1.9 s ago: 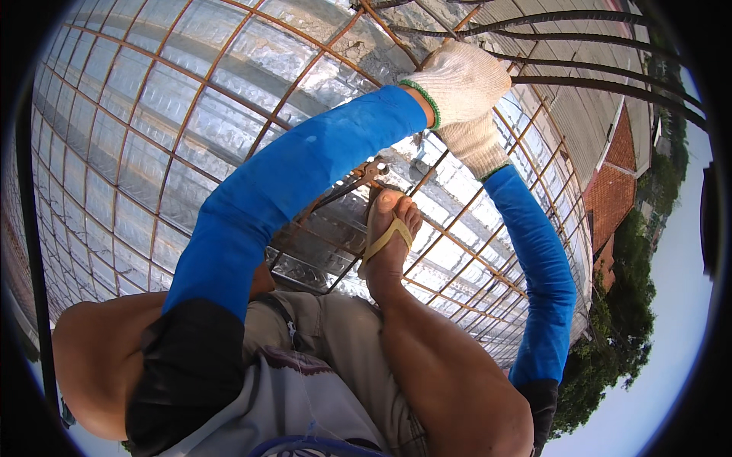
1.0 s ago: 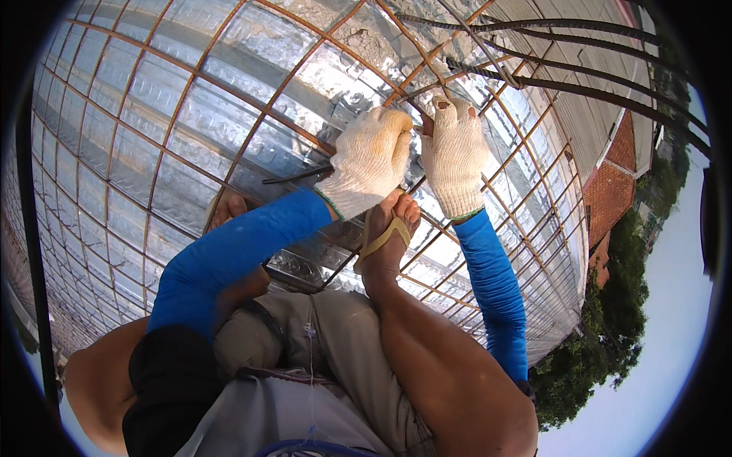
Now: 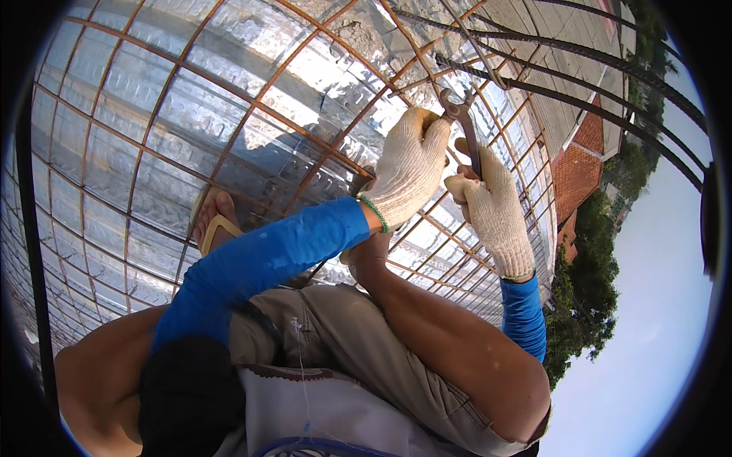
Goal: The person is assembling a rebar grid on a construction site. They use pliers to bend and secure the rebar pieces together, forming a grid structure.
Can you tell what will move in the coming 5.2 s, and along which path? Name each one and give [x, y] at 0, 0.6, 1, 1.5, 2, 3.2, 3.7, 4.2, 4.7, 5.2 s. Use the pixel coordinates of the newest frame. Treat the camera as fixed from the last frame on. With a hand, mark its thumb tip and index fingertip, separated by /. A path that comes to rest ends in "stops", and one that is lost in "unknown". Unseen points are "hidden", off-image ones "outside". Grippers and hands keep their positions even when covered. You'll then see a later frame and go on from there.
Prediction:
long-handled steel pincer pliers: [469, 131] [472, 128] [473, 146] [471, 131] [472, 125] [478, 126] [483, 116] [487, 96] [467, 124] [461, 121]
left hand: [441, 123]/[437, 125] [465, 135]/[471, 144] [452, 130]/[446, 127] [427, 96]/[428, 89] [430, 101]/[429, 88] [438, 129]/[431, 119] [479, 137]/[480, 136] [504, 184]/[508, 188] [493, 197]/[496, 202] [489, 194]/[490, 199]
right hand: [454, 182]/[459, 145] [473, 149]/[471, 137] [481, 148]/[471, 136] [478, 134]/[471, 118] [479, 120]/[475, 123] [468, 139]/[482, 147] [474, 138]/[485, 134] [498, 114]/[501, 100] [467, 142]/[474, 142] [466, 143]/[469, 142]

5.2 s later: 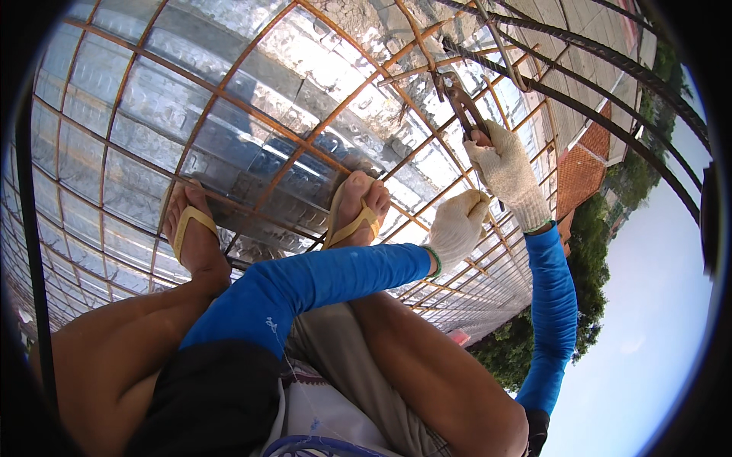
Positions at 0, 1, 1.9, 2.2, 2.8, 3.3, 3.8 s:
long-handled steel pincer pliers: [467, 117] [484, 118] [472, 120] [467, 121] [484, 152] [487, 131] [487, 110]
thin tie wire: [469, 166] [476, 174] [472, 195] [473, 210] [480, 209] [516, 212] [517, 205]
left hand: [488, 204]/[489, 208] [504, 235]/[506, 237] [480, 273]/[480, 276] [484, 272]/[481, 278] [488, 284]/[493, 282] [533, 279]/[530, 293] [552, 282]/[544, 294]
right hand: [469, 144]/[472, 143] [494, 158]/[504, 133] [482, 155]/[495, 125] [473, 156]/[479, 129] [486, 169]/[480, 152] [495, 140]/[488, 134] [503, 127]/[506, 119]

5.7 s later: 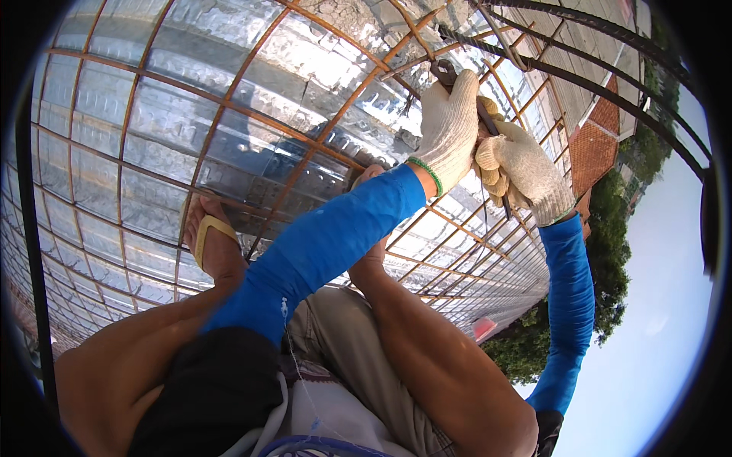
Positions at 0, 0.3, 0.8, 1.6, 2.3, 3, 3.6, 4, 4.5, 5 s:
long-handled steel pincer pliers: [478, 120] [479, 120] [482, 122] [490, 121] [483, 116] [491, 107] [484, 111] [481, 117] [477, 112] [482, 116]
left hand: [470, 72]/[475, 89] [464, 64]/[470, 86] [474, 77]/[472, 95] [470, 62]/[483, 79] [466, 55]/[479, 74] [475, 59]/[480, 79] [473, 59]/[485, 78] [472, 64]/[478, 79] [466, 58]/[478, 79] [467, 64]/[485, 86]
right hand: [482, 138]/[471, 137] [481, 189]/[507, 137] [483, 168]/[497, 158] [499, 167]/[492, 162] [505, 160]/[501, 172] [511, 160]/[524, 132] [499, 151]/[492, 163] [494, 156]/[508, 136] [488, 173]/[500, 160] [492, 168]/[508, 156]

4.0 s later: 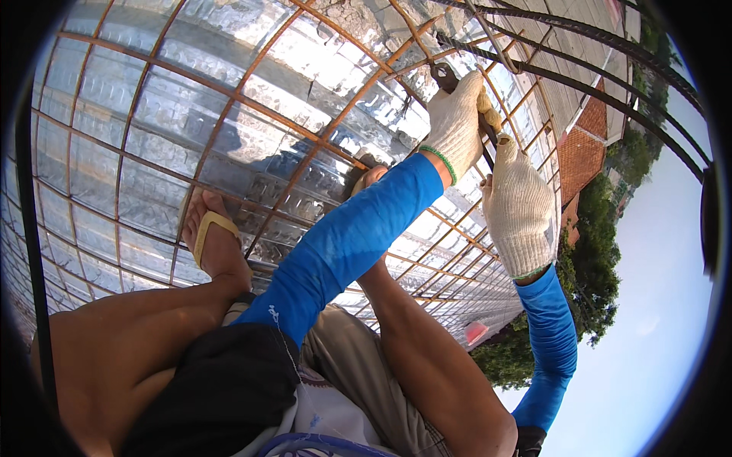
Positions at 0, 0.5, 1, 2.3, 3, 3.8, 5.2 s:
left hand: [473, 74]/[478, 89] [468, 68]/[478, 88] [468, 75]/[483, 95] [459, 65]/[485, 79] [464, 72]/[487, 86] stops
right hand: [492, 161]/[505, 142] [487, 177]/[497, 164] [491, 172]/[505, 161] [498, 180]/[524, 151] [492, 171]/[492, 167] [500, 149]/[513, 137] [479, 162]/[475, 168]

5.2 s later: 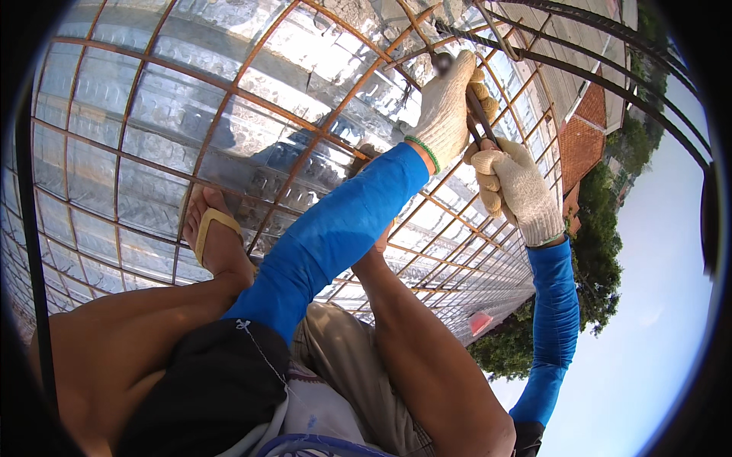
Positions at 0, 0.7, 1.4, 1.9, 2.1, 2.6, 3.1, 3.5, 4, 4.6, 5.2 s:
long-handled steel pincer pliers: [474, 110] [482, 112] [475, 121] [489, 105] [481, 119] [464, 122] [467, 132] [403, 84] [309, 110] [355, 94] [345, 75]
thin tie wire: hidden hidden hidden hidden hidden hidden hidden [449, 222] [440, 180] [427, 137] [344, 103]
left hand: [464, 57]/[478, 76] [477, 58]/[482, 81] [460, 54]/[468, 75] [461, 51]/[472, 70] [475, 68]/[485, 92] [472, 67]/[476, 88] [472, 59]/[489, 82] [364, 9]/[398, 20] [314, 31]/[302, 61] [328, 33]/[320, 71] [311, 52]/[322, 43]
right hand: [479, 150]/[474, 156] [483, 145]/[495, 137] [545, 213]/[566, 172] [512, 143]/[524, 130] [489, 151]/[491, 150] [459, 178]/[479, 161] [460, 212]/[463, 180] [457, 213]/[453, 210] [458, 180]/[449, 154] [455, 161]/[452, 143] [402, 156]/[394, 146]

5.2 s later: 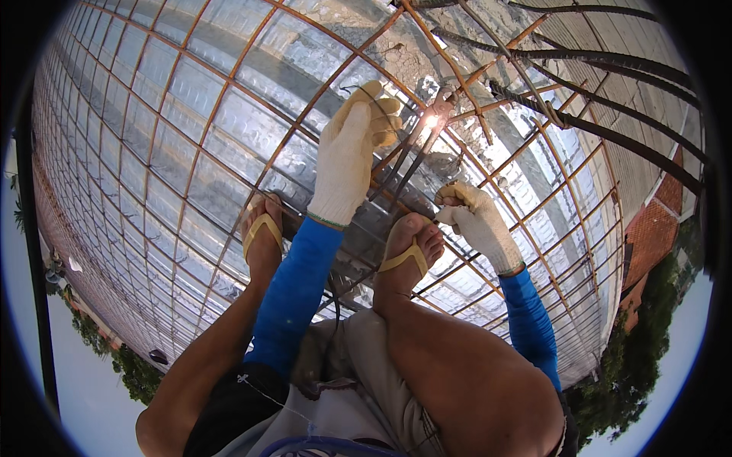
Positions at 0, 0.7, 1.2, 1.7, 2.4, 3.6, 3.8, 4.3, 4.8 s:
thin tie wire: [395, 154] [313, 170] [226, 204] [322, 156] [381, 115] [414, 155] [431, 133] [462, 73] [479, 62]
left hand: [362, 103]/[379, 95] [240, 102]/[256, 108] [100, 111]/[130, 73] [243, 21]/[266, 4] [300, 36]/[321, 35] [381, 57]/[395, 51] [405, 55]/[417, 53] [428, 21]/[448, 30] [427, 32]/[432, 49]
right hand: [448, 215]/[442, 204] [414, 223]/[416, 207] [310, 269]/[309, 179] [369, 220]/[356, 201] [439, 177]/[430, 167] [426, 209]/[417, 196] [435, 191]/[425, 170] [478, 124]/[485, 84] [537, 126]/[554, 87]

